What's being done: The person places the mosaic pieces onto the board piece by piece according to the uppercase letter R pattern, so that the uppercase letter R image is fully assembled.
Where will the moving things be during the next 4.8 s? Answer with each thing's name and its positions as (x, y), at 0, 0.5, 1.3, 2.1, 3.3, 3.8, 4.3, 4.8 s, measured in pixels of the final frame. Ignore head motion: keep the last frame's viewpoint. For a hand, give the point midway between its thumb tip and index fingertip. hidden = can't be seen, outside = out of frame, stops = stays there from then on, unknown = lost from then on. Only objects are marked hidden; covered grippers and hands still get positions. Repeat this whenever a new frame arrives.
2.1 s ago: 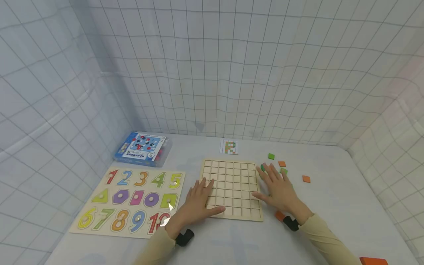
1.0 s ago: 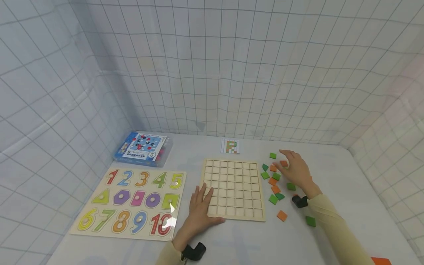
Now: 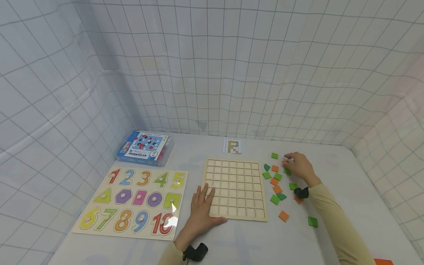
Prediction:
orange square mosaic tile: (286, 163) (285, 163) (285, 163) (244, 162) (226, 169) stops
right hand: (277, 160) (277, 163) (276, 163) (237, 163) (218, 169) (219, 169) (219, 169) (227, 158)

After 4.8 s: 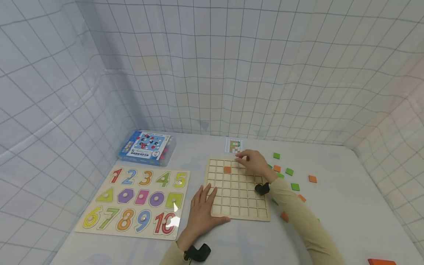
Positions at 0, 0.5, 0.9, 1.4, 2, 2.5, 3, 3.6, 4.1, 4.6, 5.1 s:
green square mosaic tile: (276, 156) hidden hidden hidden (277, 155) (277, 155) (277, 156) (269, 155) (243, 160) (228, 170) (227, 175)
right hand: (229, 158) (252, 146) (259, 145) (264, 149) (266, 154) (269, 156) (269, 156) (261, 156) (237, 162) (222, 170) (220, 174)

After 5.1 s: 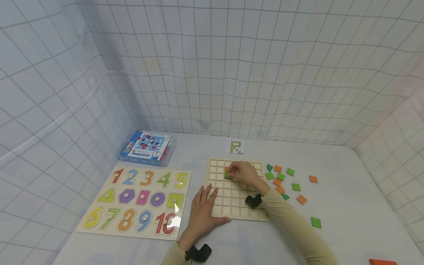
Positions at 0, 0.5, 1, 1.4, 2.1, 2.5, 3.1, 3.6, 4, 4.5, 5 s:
right hand: (220, 174) (221, 175) (221, 175) (221, 176) (223, 173) (238, 161) (262, 152) (267, 158) (269, 161) (269, 165) (270, 168)

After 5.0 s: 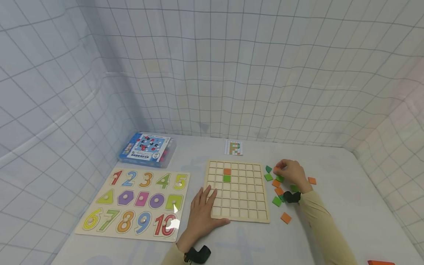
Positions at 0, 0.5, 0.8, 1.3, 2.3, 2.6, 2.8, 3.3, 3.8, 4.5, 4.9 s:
orange square mosaic tile: (277, 169) (277, 170) (271, 168) (248, 172) (229, 183) (227, 184) stops
right hand: (269, 170) (269, 171) (263, 169) (240, 173) (221, 184) (220, 185) (220, 186) (221, 186) (221, 186) (231, 174) (250, 162)

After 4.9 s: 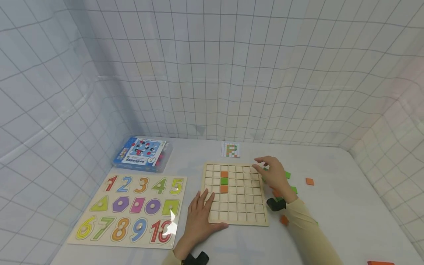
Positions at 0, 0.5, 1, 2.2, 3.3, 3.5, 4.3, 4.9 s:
green square mosaic tile: (288, 175) (288, 175) (288, 175) (287, 175) (279, 171) (267, 171) (229, 189) (223, 194)
right hand: (247, 164) (265, 158) (274, 161) (279, 174) (273, 172) (260, 173) (223, 190) (217, 194)

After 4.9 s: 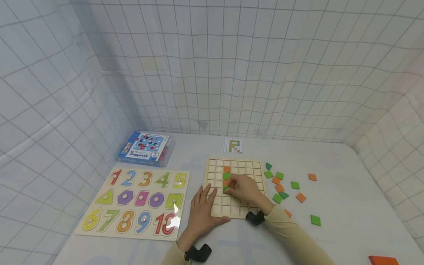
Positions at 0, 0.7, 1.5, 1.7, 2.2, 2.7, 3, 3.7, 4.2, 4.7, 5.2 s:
right hand: (220, 189) (220, 191) (221, 191) (222, 192) (229, 187) (247, 171) (259, 168) (267, 174) (267, 179) (267, 181) (269, 182)

